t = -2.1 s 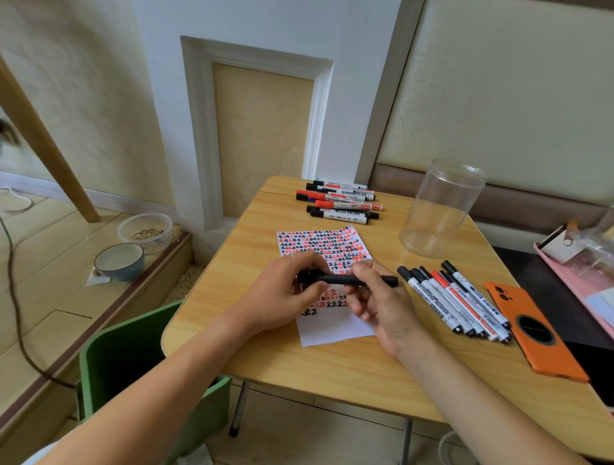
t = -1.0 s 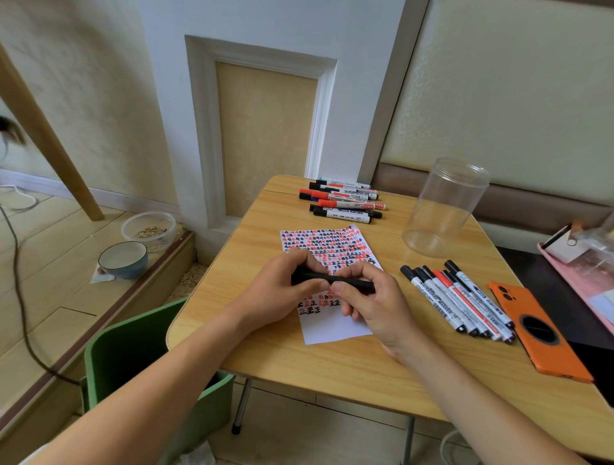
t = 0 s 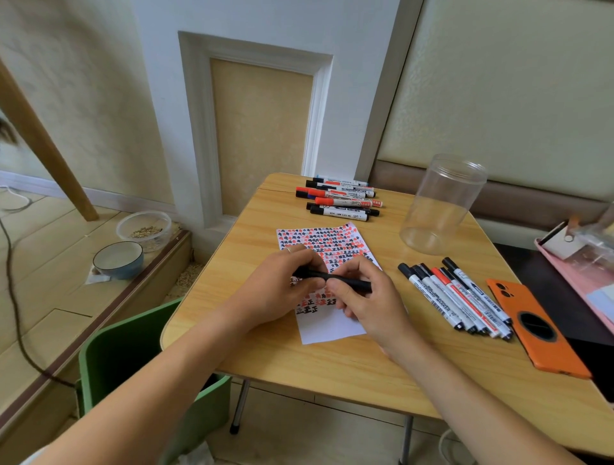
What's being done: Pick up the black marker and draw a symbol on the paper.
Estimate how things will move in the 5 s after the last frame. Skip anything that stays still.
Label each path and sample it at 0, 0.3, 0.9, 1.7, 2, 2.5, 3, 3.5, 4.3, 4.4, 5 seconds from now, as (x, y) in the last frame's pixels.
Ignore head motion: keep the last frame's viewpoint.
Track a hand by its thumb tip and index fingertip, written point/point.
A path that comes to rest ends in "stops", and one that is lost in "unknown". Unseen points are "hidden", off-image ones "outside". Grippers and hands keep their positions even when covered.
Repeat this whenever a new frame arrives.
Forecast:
all-black marker: (333, 279) (322, 268) (202, 238) hidden hidden hidden hidden hidden hidden hidden hidden
white marker with black ends: (341, 213) (341, 213) (341, 213) (341, 213) (341, 213) (341, 213) (336, 214) (333, 235) (341, 263) (342, 267) (350, 291)
black marker cap: (317, 210) (317, 210) (317, 210) (317, 210) (317, 210) (317, 210) (316, 211) (312, 232) (306, 249) (305, 251) (300, 265)
left hand: (321, 281)/(322, 275) (311, 271)/(311, 262) (199, 245)/(195, 240) (181, 246)/(182, 236) (271, 259)/(276, 240) (303, 261)/(297, 237) (305, 261)/(299, 232) (312, 268)/(298, 236) (322, 277)/(308, 293) (324, 277)/(308, 295) (308, 266)/(305, 261)
right hand: (331, 282)/(336, 279) (338, 261)/(345, 247) (309, 271)/(311, 252) (285, 279)/(286, 259) (285, 280)/(287, 259) (317, 246)/(312, 251) (331, 212)/(328, 207) (327, 236)/(325, 231) (323, 298)/(328, 293) (322, 297)/(326, 290) (328, 293)/(345, 280)

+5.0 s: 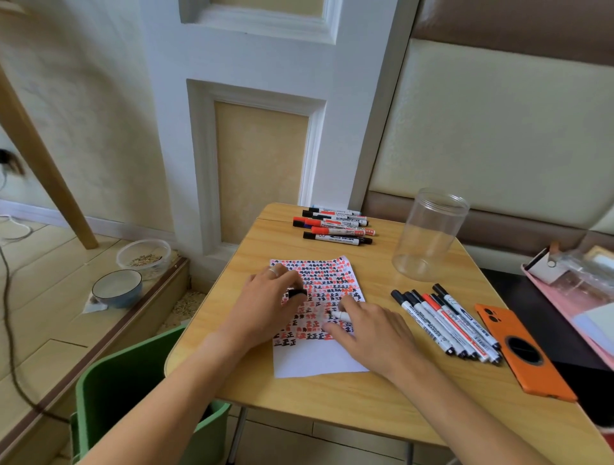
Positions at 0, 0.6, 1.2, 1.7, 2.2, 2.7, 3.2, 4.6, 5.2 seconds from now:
white marker with black ends: (345, 317) (351, 315) (355, 312) (354, 318) (357, 320) (354, 323) (356, 321) (354, 323) (363, 311)
black marker cap: (297, 293) (313, 292) stops
left hand: (305, 293)/(302, 289) (316, 292)/(311, 269) (300, 307)/(296, 277) (306, 317)/(295, 277) (307, 322)/(298, 281) (309, 329)/(299, 282) stops
right hand: (325, 320)/(341, 307) (335, 318)/(343, 301) (348, 291)/(348, 290) (328, 310)/(328, 311) (321, 318)/(337, 328) (319, 322)/(333, 331) (322, 321)/(335, 330) (320, 326)/(335, 335) (326, 311)/(337, 321)

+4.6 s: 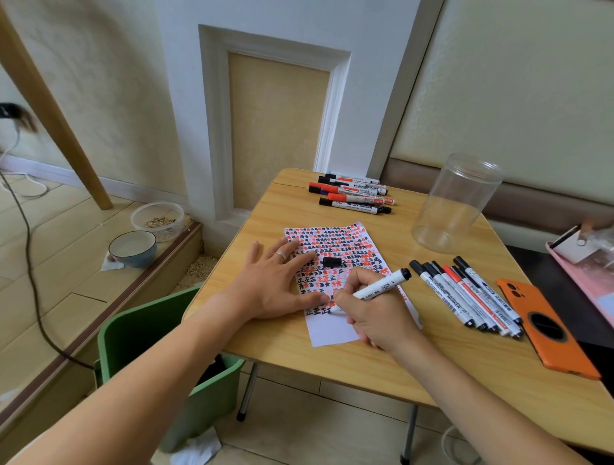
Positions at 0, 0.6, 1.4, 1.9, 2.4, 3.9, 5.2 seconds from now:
white marker with black ends: (373, 290) (384, 278) (398, 269) (395, 269) (375, 261) (346, 278) (426, 275)
black marker cap: (332, 262) (332, 262) (336, 265) (345, 270) (332, 263) (318, 271) (406, 260)
left hand: (324, 293)/(315, 248) (325, 294)/(314, 249) (333, 264)/(338, 255) (345, 275)/(347, 267) (344, 267)/(342, 260) (343, 284)/(341, 267) (318, 254)/(313, 231)
right hand: (337, 291)/(352, 301) (344, 276)/(355, 287) (359, 259)/(366, 269) (355, 263)/(363, 269) (387, 243)/(366, 255) (350, 285)/(352, 285) (416, 272)/(409, 270)

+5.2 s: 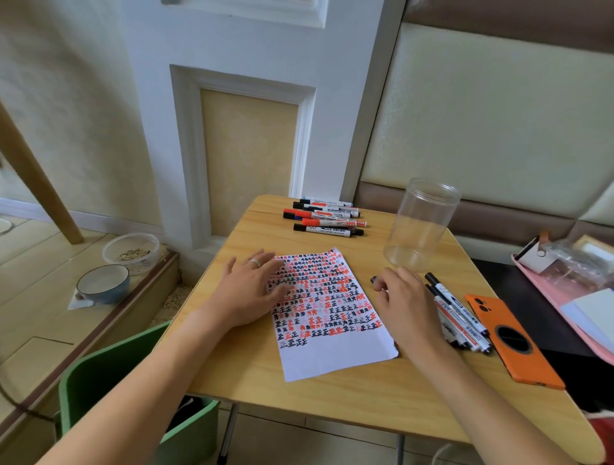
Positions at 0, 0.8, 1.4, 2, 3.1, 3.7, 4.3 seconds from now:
white marker with black ends: (393, 297) hidden hidden (398, 310) stops
white marker with black ends: (329, 230) (321, 230) (323, 237) (322, 301) (333, 309) (345, 313) (347, 312)
black marker cap: (300, 227) (298, 227) (298, 234) hidden hidden (302, 282) (305, 285)
left hand: (290, 281)/(287, 258) (284, 276)/(281, 254) (285, 276)/(281, 251) (307, 291)/(304, 303) (316, 294)/(304, 308) (311, 283)/(311, 276) (294, 289)/(289, 267)
right hand: (387, 293)/(380, 291) (326, 235)/(326, 222) (326, 238)/(324, 234) (315, 303)/(315, 293) (315, 311)/(335, 306) (337, 307)/(340, 304) (338, 307)/(340, 302)

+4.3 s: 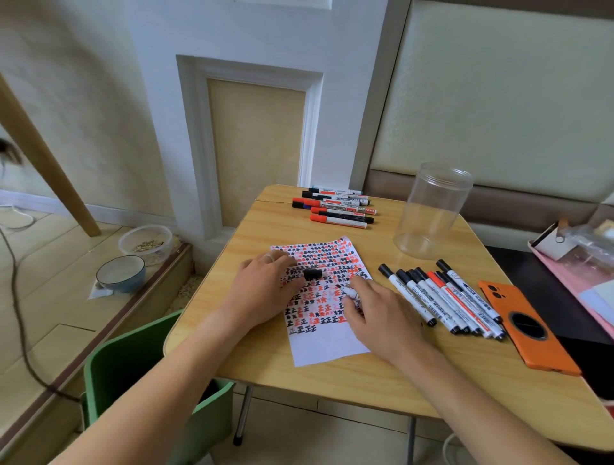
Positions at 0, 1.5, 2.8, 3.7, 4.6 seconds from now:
white marker with black ends: (356, 298) (375, 298) (365, 299) (365, 299) (380, 291)
left hand: (304, 277)/(298, 255) (317, 300)/(295, 256) (317, 307)/(296, 257) (317, 308)/(296, 258) (316, 285)/(295, 255)
right hand: (348, 293)/(349, 288) (332, 294)/(344, 305) (329, 302)/(341, 308) (327, 303)/(339, 310) (339, 293)/(348, 305)

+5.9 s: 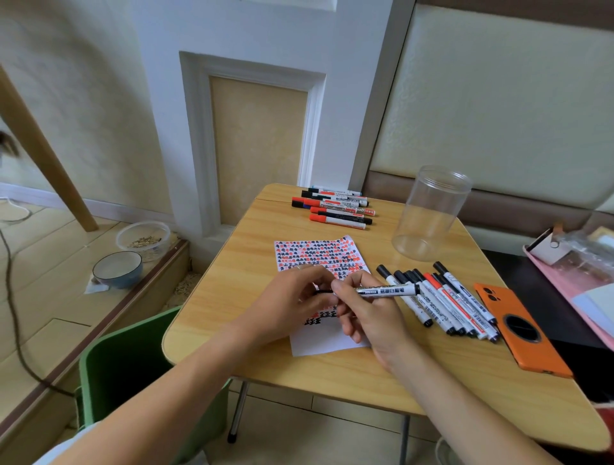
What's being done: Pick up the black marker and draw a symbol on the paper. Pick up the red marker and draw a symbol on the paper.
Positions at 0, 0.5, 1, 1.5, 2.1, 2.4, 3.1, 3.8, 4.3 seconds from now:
white marker with black ends: (375, 291) (331, 280) (332, 285) (330, 288) (349, 294) (389, 290) (402, 295) hidden hidden
black marker cap: (324, 292) (290, 279) (296, 286) (294, 285) (328, 273) (371, 271) (380, 268) hidden hidden
left hand: (336, 296)/(334, 289) (306, 277)/(303, 276) (325, 289)/(322, 281) (320, 290)/(318, 284) (315, 284)/(316, 262) (301, 289)/(310, 271) (297, 277)/(303, 261) (298, 259)/(297, 245) (298, 258)/(296, 243)
right hand: (333, 284)/(341, 297) (349, 282)/(348, 279) (347, 282)/(348, 285) (344, 289)/(346, 293) (347, 299)/(350, 291) (391, 290)/(394, 289) (333, 297)/(331, 289) (341, 221)/(337, 222) (332, 219)/(332, 216)

